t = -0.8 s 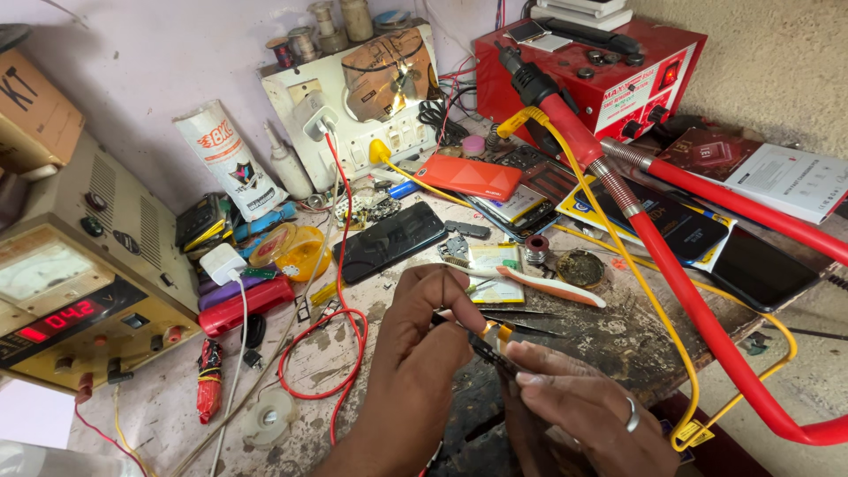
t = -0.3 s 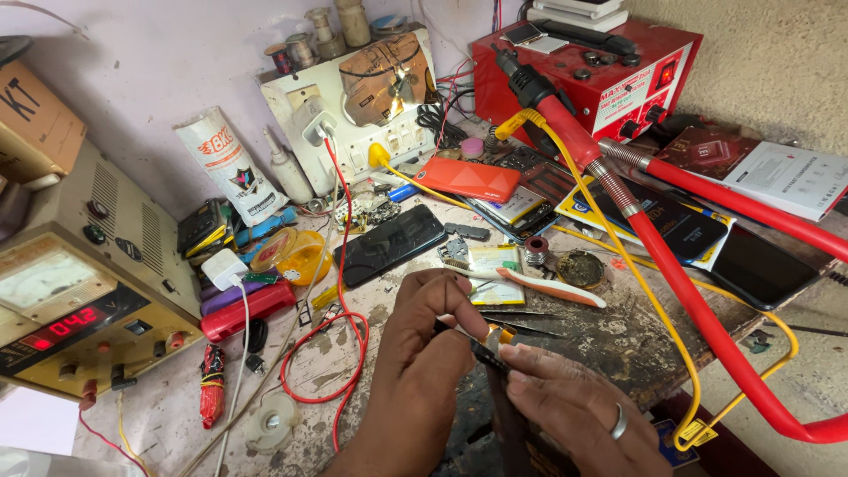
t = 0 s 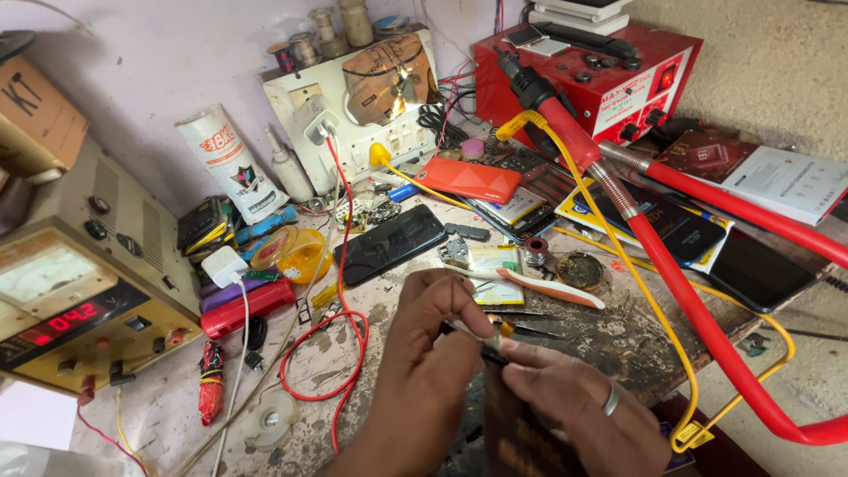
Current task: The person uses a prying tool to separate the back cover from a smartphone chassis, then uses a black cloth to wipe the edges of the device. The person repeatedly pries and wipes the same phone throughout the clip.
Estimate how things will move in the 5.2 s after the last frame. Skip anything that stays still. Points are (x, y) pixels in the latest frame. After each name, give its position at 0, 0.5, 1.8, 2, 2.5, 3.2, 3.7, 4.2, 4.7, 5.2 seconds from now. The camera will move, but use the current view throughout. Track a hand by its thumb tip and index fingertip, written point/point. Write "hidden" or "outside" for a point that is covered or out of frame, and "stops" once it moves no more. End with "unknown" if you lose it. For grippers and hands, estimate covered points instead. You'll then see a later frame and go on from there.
black smartphone: (477, 348) (480, 330) (500, 352) (506, 352) (496, 341) (498, 344) (499, 341) (498, 342) (500, 344) (506, 349)
thin dark prying sheet: (522, 429) (546, 414) (607, 407) (628, 411) (624, 397) (638, 393) (630, 396) (620, 397) (612, 404) (626, 400)
left hand: (471, 341)/(479, 334) (476, 343)/(487, 322) (540, 373)/(456, 276) (539, 374)/(471, 277) (541, 362)/(461, 270) (536, 362)/(455, 271) (529, 368)/(457, 285) (526, 371)/(458, 288) (531, 375)/(462, 289) (535, 380)/(470, 288)
right hand: (527, 419)/(503, 380) (520, 361)/(487, 341) (543, 366)/(557, 345) (556, 374)/(566, 349) (546, 361)/(559, 339) (554, 366)/(565, 341) (555, 368)/(562, 341) (568, 370)/(571, 349) (554, 372)/(558, 352) (576, 382)/(584, 356)

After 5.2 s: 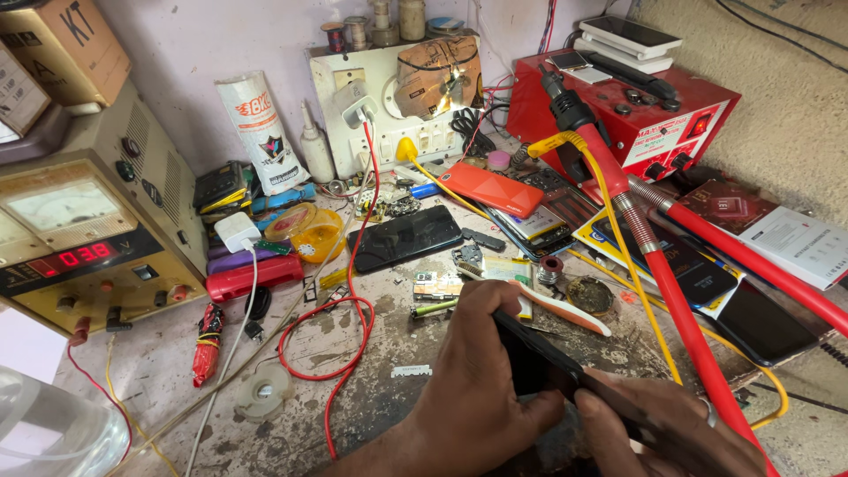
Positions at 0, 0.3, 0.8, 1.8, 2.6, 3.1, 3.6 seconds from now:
right hand: (593, 401)/(607, 377) (587, 400)/(603, 376) (589, 385)/(603, 366) (582, 384)/(596, 359) (585, 389)/(596, 372) (582, 391)/(593, 366) (593, 393)/(605, 373)

